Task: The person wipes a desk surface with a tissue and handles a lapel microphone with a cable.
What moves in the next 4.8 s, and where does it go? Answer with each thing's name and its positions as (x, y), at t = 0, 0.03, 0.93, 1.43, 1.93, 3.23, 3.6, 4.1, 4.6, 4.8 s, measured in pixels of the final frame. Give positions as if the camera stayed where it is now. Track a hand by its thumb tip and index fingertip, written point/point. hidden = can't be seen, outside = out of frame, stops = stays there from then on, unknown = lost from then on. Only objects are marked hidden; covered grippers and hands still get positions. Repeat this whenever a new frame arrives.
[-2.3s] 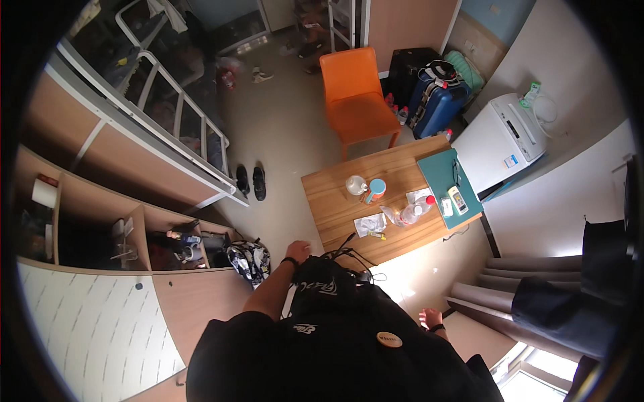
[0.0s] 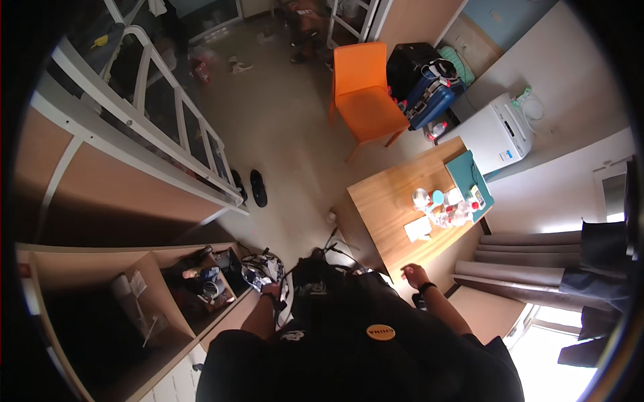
white tissue: hidden hidden (402, 234) (420, 237) (412, 227) (399, 253) (392, 256) (392, 258) (382, 259) (387, 258)
left hand: (281, 286)/(277, 288) (281, 287)/(277, 288) (394, 229)/(401, 222) (425, 245)/(420, 219) (394, 210)/(391, 207) (244, 129)/(249, 131) (230, 142)/(231, 145) (256, 223)/(255, 226) (270, 177)/(269, 180) (263, 155)/(260, 159)
right hand: (404, 266)/(400, 268) (404, 265)/(400, 266) (412, 253)/(419, 214) (420, 244)/(419, 235) (435, 235)/(434, 235) (387, 256)/(394, 254) (395, 252)/(391, 252) (398, 254)/(396, 253) (388, 256)/(386, 255) (385, 254)/(384, 256)

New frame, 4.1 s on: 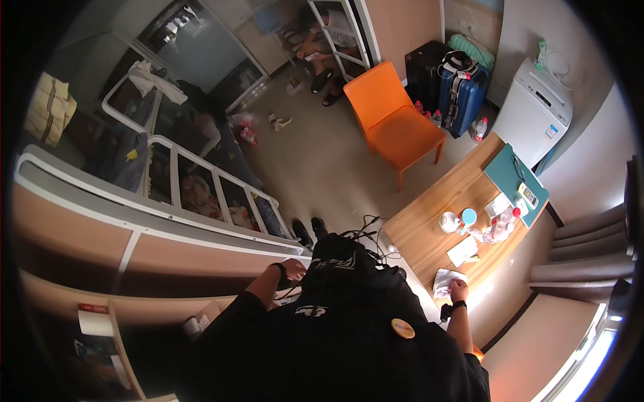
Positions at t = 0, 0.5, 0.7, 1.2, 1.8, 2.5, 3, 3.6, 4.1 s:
white tissue: (447, 282) (437, 285) (441, 283) (419, 259) (416, 234) (445, 199) (479, 203) (423, 216) (351, 229)
left hand: (303, 271)/(303, 273) (310, 227)/(310, 229) (301, 208)/(299, 212) (265, 180)/(262, 184) (255, 195)/(254, 193) (283, 156)/(283, 156) (305, 130)/(305, 131) (343, 109)/(345, 110) (352, 115)/(352, 114)
right hand: (452, 277)/(451, 277) (443, 281)/(442, 280) (440, 279)/(438, 282) (417, 254)/(419, 257) (399, 223)/(406, 235) (439, 190)/(446, 199) (476, 197)/(480, 201) (425, 212)/(424, 215) (358, 235)/(355, 238)

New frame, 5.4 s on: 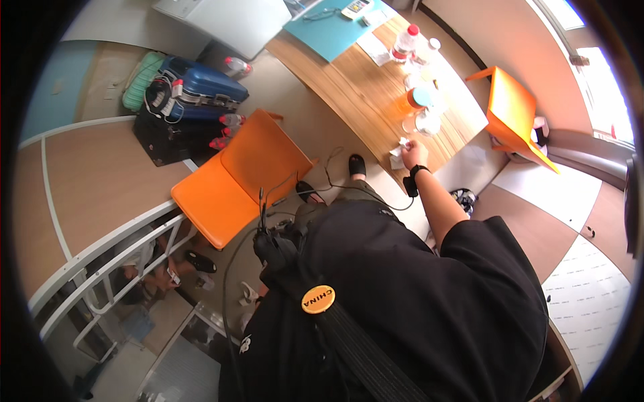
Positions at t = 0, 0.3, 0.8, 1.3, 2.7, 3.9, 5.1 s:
white tissue: (399, 155) (412, 144) (435, 141) (409, 162) (334, 69) (284, 119) (400, 166)
left hand: (268, 271)/(268, 273) (262, 266)/(262, 268) (263, 259)/(260, 261) (258, 234)/(261, 239) (282, 272)/(280, 269) (286, 267)/(288, 267) (270, 271)/(273, 274)
right hand: (403, 145)/(407, 143) (426, 137)/(430, 140) (437, 134)/(439, 133) (411, 154)/(415, 158) (328, 72)/(333, 71) (278, 116)/(282, 108) (397, 168)/(400, 164)

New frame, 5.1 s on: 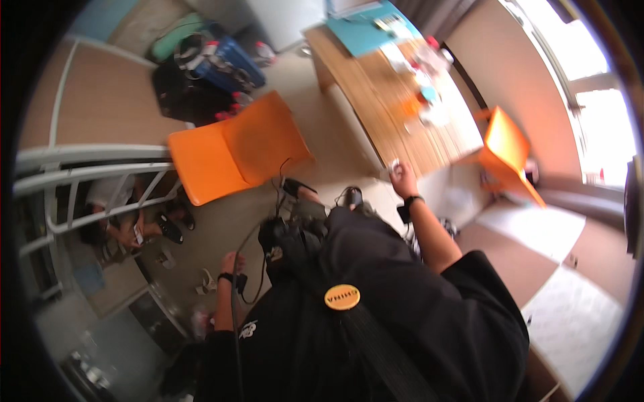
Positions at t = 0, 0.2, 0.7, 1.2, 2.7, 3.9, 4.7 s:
white tissue: (395, 168) (416, 190) (401, 190) (391, 192) (406, 169) (426, 166) (413, 182)
left hand: (238, 250)/(241, 254) (246, 231)/(248, 234) (249, 232)/(250, 234) (254, 236)/(255, 238) (306, 282)/(305, 284) (298, 272)/(300, 274) (274, 261)/(275, 266)
right hand: (392, 169)/(395, 167) (416, 188)/(419, 183) (401, 191)/(405, 186) (391, 191)/(395, 190) (412, 183)/(404, 166) (428, 178)/(425, 169) (402, 190)/(411, 176)

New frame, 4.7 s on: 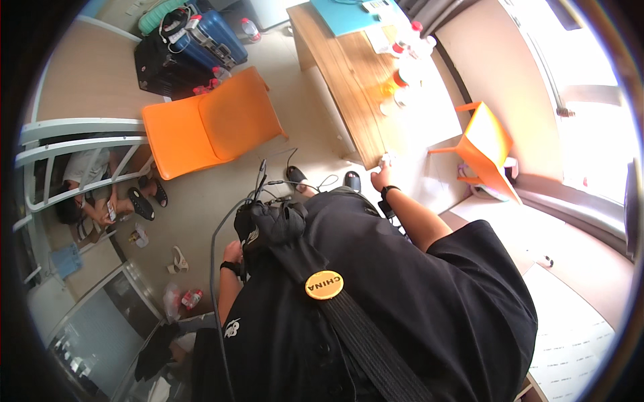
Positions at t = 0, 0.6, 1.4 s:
left hand: (240, 236)/(241, 241) (219, 238)/(222, 237) (240, 236)/(245, 235)
right hand: (373, 168)/(384, 154) (372, 151)/(376, 150) (342, 120)/(340, 110)

